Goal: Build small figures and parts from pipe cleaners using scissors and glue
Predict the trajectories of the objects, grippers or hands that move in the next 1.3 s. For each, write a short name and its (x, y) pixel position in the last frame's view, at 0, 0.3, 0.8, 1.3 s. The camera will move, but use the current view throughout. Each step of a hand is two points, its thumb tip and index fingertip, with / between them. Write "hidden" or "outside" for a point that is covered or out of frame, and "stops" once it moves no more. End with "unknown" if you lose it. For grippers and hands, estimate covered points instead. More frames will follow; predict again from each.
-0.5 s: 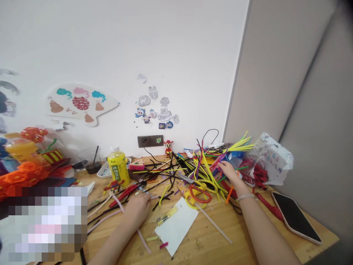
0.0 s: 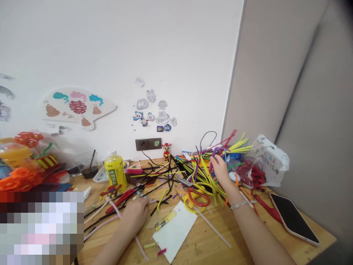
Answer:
purple pipe cleaner: (217, 153) (198, 151) (206, 151) (237, 140)
hot pink pipe cleaners: (225, 144) (195, 144) (199, 147) (216, 146)
right hand: (211, 158)/(212, 163) (199, 163)/(198, 168) (217, 165)/(214, 168) (235, 156)/(231, 152)

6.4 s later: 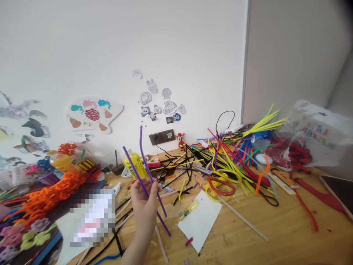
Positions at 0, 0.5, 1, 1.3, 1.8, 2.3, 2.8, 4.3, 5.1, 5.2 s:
purple pipe cleaner: (151, 175) (152, 186) (162, 181) (176, 188) (201, 165) (177, 199) (174, 206) (175, 213) stops
purple pipe cleaner: (146, 191) (147, 191) (154, 190) (168, 187) (173, 196) (153, 188) (145, 190) (153, 189) stops
left hand: (156, 182)/(148, 180) (154, 183)/(150, 180) (161, 185)/(160, 181) (176, 190)/(175, 187) (181, 192)/(178, 195) (160, 183)/(161, 185) (158, 183)/(158, 186) (165, 186)/(166, 188) (168, 187)/(169, 189) (168, 186)/(169, 189)

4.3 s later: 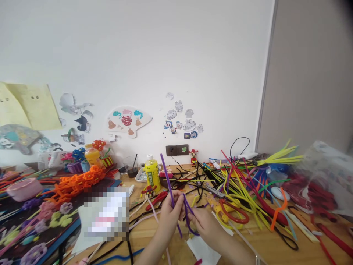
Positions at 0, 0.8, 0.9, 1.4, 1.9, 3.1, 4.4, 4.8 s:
purple pipe cleaner: (189, 225) (191, 226) (191, 227) (195, 232) (202, 239) (186, 202) (177, 193) (180, 198)
purple pipe cleaner: (172, 196) (171, 197) (171, 197) (177, 197) (179, 197) (161, 194) (149, 192) (154, 194)
left hand: (184, 195)/(182, 198) (187, 197)/(185, 200) (186, 196)/(185, 200) (191, 201)/(189, 203) (193, 202)/(193, 207) (172, 188)/(175, 192) (161, 183)/(162, 185) (165, 185)/(166, 187)
right hand: (188, 214)/(184, 220) (189, 215)/(184, 219) (189, 216)/(184, 219) (194, 204)/(185, 218) (192, 205)/(191, 216) (189, 209)/(188, 209) (193, 209)/(197, 211) (193, 208)/(197, 209)

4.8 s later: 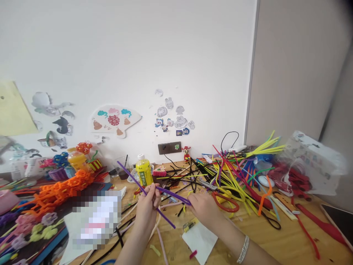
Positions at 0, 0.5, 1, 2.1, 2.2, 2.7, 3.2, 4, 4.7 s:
purple pipe cleaner: (174, 195) (176, 196) (179, 199) (183, 204) (183, 204) (183, 204) (182, 205) (181, 207) (183, 205)
purple pipe cleaner: (146, 194) (150, 196) (156, 201) (162, 208) (162, 208) (162, 208) (162, 208) (163, 199) (168, 197)
left hand: (157, 184)/(158, 186) (160, 186)/(161, 190) (165, 188)/(165, 192) (171, 191)/(169, 202) (171, 191)/(169, 202) (171, 192)/(170, 202) (171, 192)/(168, 203) (174, 191)/(176, 197) (181, 202)/(180, 211)
right hand: (187, 204)/(191, 204) (190, 204)/(190, 206) (191, 206)/(193, 213) (193, 208)/(193, 214) (192, 210)/(193, 214) (194, 209)/(194, 214) (194, 210)/(193, 215) (185, 208)/(183, 215) (186, 203)/(192, 217)

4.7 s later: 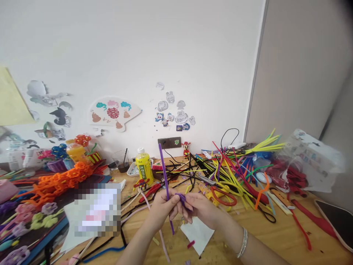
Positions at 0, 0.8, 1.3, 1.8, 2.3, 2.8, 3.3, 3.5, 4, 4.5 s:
purple pipe cleaner: (182, 198) (182, 194) (183, 194) (184, 193) (185, 192) (184, 191) (184, 193) (184, 191) (181, 191) (177, 189)
left hand: (180, 196)/(179, 204) (181, 191)/(182, 199) (179, 189)/(180, 196) (180, 189)/(181, 196) (180, 189)/(180, 196) (180, 189)/(180, 196) (178, 188)/(180, 194) (178, 188)/(180, 194) (174, 185)/(177, 191) (181, 187)/(180, 190)
right hand: (186, 196)/(191, 210) (184, 193)/(180, 196) (186, 193)/(186, 197) (188, 191)/(186, 192) (189, 191)/(185, 189) (189, 190)/(184, 184) (188, 190)/(185, 184) (188, 190)/(187, 185) (187, 191)/(184, 188) (184, 195)/(182, 192)

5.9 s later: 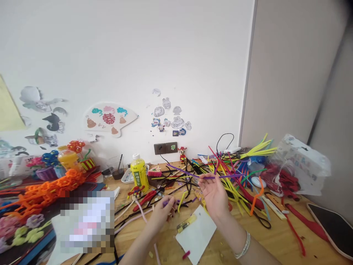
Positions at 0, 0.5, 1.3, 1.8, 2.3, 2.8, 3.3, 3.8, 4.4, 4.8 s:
purple pipe cleaner: (165, 203) (152, 196) (161, 203) (170, 208) (171, 210) (174, 213) (174, 218) (176, 221) (174, 213) (173, 210)
purple pipe cleaner: (216, 177) (178, 209) (171, 223) (172, 234) (172, 238) (180, 215) (191, 194) (192, 198) (195, 199) (195, 196)
left hand: (176, 197)/(177, 204) (161, 187)/(165, 186) (173, 194)/(175, 204) (183, 201)/(183, 211) (183, 204)/(181, 219) (185, 206)/(180, 219) (181, 202)/(178, 213) (185, 209)/(184, 216) (188, 212)/(188, 218) (187, 205)/(188, 216)
right hand: (217, 174)/(208, 177) (185, 192)/(182, 203) (180, 200)/(178, 210) (185, 197)/(181, 197) (182, 201)/(180, 201) (191, 188)/(190, 192) (208, 174)/(207, 177) (210, 175)/(210, 178) (213, 173)/(212, 177) (213, 173)/(212, 175)

